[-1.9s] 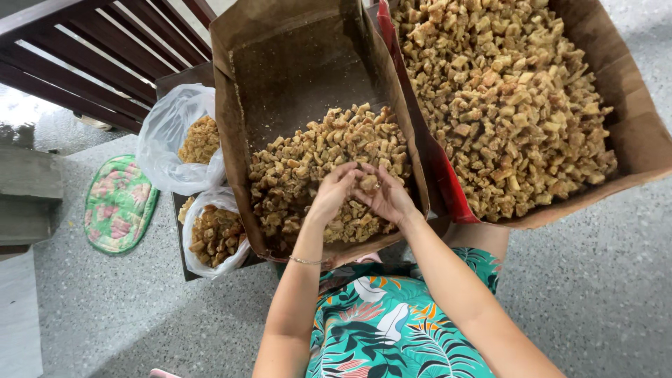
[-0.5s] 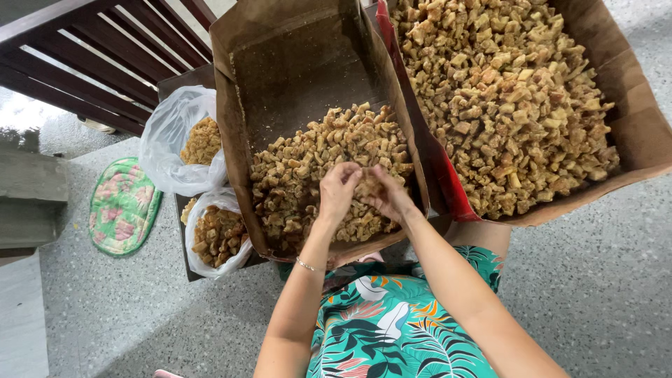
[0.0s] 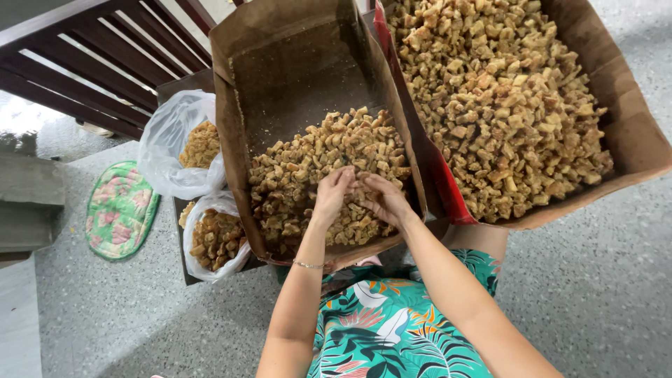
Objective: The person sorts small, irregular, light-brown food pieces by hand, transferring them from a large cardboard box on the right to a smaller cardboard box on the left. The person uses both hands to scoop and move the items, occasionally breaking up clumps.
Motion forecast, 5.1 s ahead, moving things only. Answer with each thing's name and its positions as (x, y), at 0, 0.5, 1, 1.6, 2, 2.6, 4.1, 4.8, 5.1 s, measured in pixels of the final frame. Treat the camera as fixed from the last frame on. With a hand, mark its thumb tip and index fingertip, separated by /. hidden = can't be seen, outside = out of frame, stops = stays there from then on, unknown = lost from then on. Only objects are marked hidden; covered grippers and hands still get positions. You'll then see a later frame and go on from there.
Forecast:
handful of light-brown food pieces: (366, 190) (391, 181) (388, 181) (385, 178) (388, 178) (384, 178) (404, 163) hidden hidden
left hand: (352, 172)/(355, 166) (347, 188)/(338, 163) (345, 174)/(347, 168) (369, 171)/(368, 147) (327, 162)/(323, 146) (338, 182)/(340, 164) (346, 197)/(337, 183) (406, 199)/(402, 168) (382, 182)/(379, 165)
right hand: (369, 178)/(360, 174) (401, 159)/(388, 161) (404, 159)/(383, 159) (399, 155)/(377, 152) (402, 159)/(384, 157) (407, 157)/(382, 155) (421, 142)/(401, 141) (447, 127)/(446, 116) (405, 152)/(400, 147)

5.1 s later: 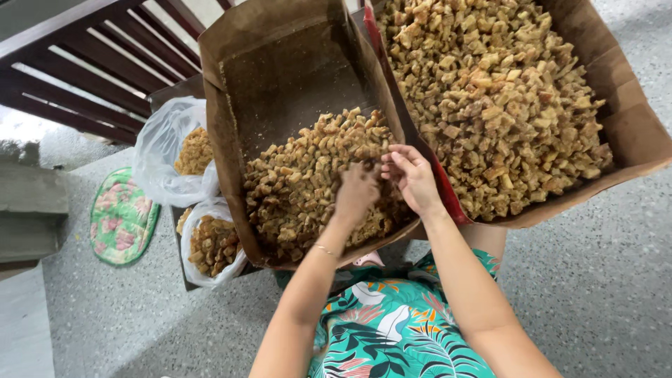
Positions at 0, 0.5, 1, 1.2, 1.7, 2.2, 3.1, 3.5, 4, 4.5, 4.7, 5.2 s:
handful of light-brown food pieces: hidden (356, 189) (376, 188) (371, 185) (367, 182) (367, 185) (384, 177) (380, 179) (381, 174) (379, 181) stops
left hand: (376, 185)/(373, 168) (344, 170)/(362, 184) (373, 197)/(369, 181) (365, 192)/(362, 180) (356, 183)/(357, 178) (344, 170)/(359, 165) (360, 207)/(350, 176) (323, 187)/(323, 175) (358, 163)/(361, 156) (358, 165)/(364, 152) (334, 181)/(329, 167) (326, 199)/(328, 187)
right hand: (397, 155)/(392, 150) (373, 171)/(352, 175) (384, 168)/(363, 164) (384, 170)/(364, 170) (376, 177)/(366, 171) (386, 163)/(366, 167) (396, 160)/(380, 165) (396, 160)/(378, 158) (397, 160)/(377, 156) (395, 161)/(371, 163) (402, 162)/(382, 163) (402, 163)/(380, 166)

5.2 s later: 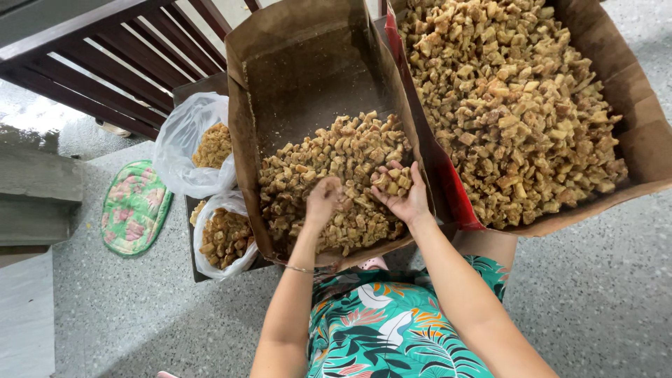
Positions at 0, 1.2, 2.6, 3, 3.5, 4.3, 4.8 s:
handful of light-brown food pieces: (394, 182) (385, 188) (417, 160) (507, 84) hidden hidden hidden
left hand: (338, 193)/(340, 182) (368, 178)/(366, 174) (361, 202)/(346, 178) (361, 202)/(351, 182) (344, 192)/(341, 184) (339, 171)/(348, 142) (345, 197)/(348, 178)
right hand: (417, 162)/(394, 164) (377, 177)/(375, 173) (435, 140)/(419, 142) (547, 46)/(553, 62) (395, 168)/(387, 168) (410, 161)/(392, 161) (411, 162)/(393, 161)

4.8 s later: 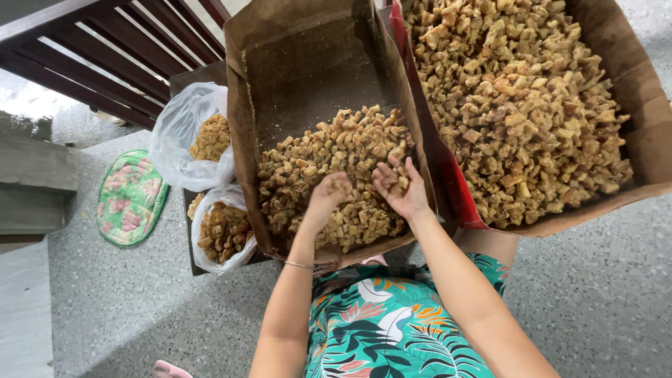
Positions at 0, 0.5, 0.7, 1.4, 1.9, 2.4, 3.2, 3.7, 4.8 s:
handful of light-brown food pieces: (396, 181) (381, 185) (378, 182) (378, 179) (399, 179) (396, 178) (382, 187) stops
left hand: (343, 194)/(346, 175) (369, 169)/(373, 165) (360, 159)/(357, 155) (365, 181)/(358, 153) (379, 151)/(380, 133) (355, 182)/(354, 163) (372, 183)/(374, 180) (356, 186)/(359, 152) (358, 179)/(366, 177)
right hand: (410, 160)/(392, 159) (396, 162)/(371, 165) (396, 160)/(372, 164) (400, 160)/(374, 159) (415, 159)/(400, 164) (413, 158)/(396, 159) (388, 164)/(369, 164) (385, 166)/(369, 168) (385, 167)/(377, 176)

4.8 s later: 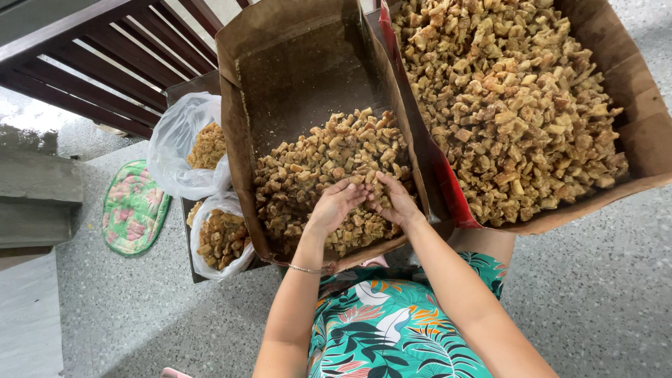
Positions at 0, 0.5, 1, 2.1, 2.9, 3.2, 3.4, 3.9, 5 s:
handful of light-brown food pieces: (377, 191) (371, 189) (371, 195) (397, 181) (369, 189) (375, 193) (374, 188) (380, 196) (470, 72)
left hand: (353, 184)/(362, 181) (353, 184)/(352, 166) (362, 178)/(363, 173) (373, 166)/(374, 150) (346, 193)/(354, 163) (367, 203)/(383, 164) (349, 180)/(352, 163) (382, 181)/(379, 179) (325, 186)/(332, 177)
right hand: (381, 171)/(373, 179) (377, 181)/(365, 173) (370, 177)/(359, 180) (406, 165)/(398, 164) (387, 166)/(367, 169) (387, 164)/(365, 166) (393, 166)/(367, 163) (387, 168)/(368, 173) (502, 30)/(487, 46)

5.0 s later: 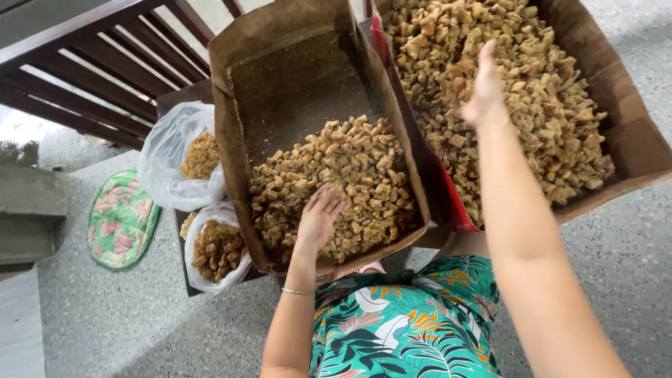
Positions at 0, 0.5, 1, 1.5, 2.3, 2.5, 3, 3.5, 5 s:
handful of light-brown food pieces: hidden (354, 182) (361, 195) (364, 195) (363, 190) (362, 194) (363, 199) (368, 195) (364, 200)
left hand: (323, 193)/(329, 184) (349, 189)/(347, 172) (358, 199)/(359, 182) (354, 194)/(356, 185) (334, 188)/(338, 178) (348, 190)/(349, 184) (357, 191)/(352, 181) (345, 181)/(363, 176) (354, 195)/(352, 186)
right hand: (497, 42)/(481, 57) (371, 173)/(360, 171) (370, 187)/(362, 185) (374, 181)/(370, 179) (370, 190)/(357, 178) (371, 191)/(356, 179) (365, 190)/(357, 187) (392, 172)/(380, 181) (360, 194)/(355, 188)

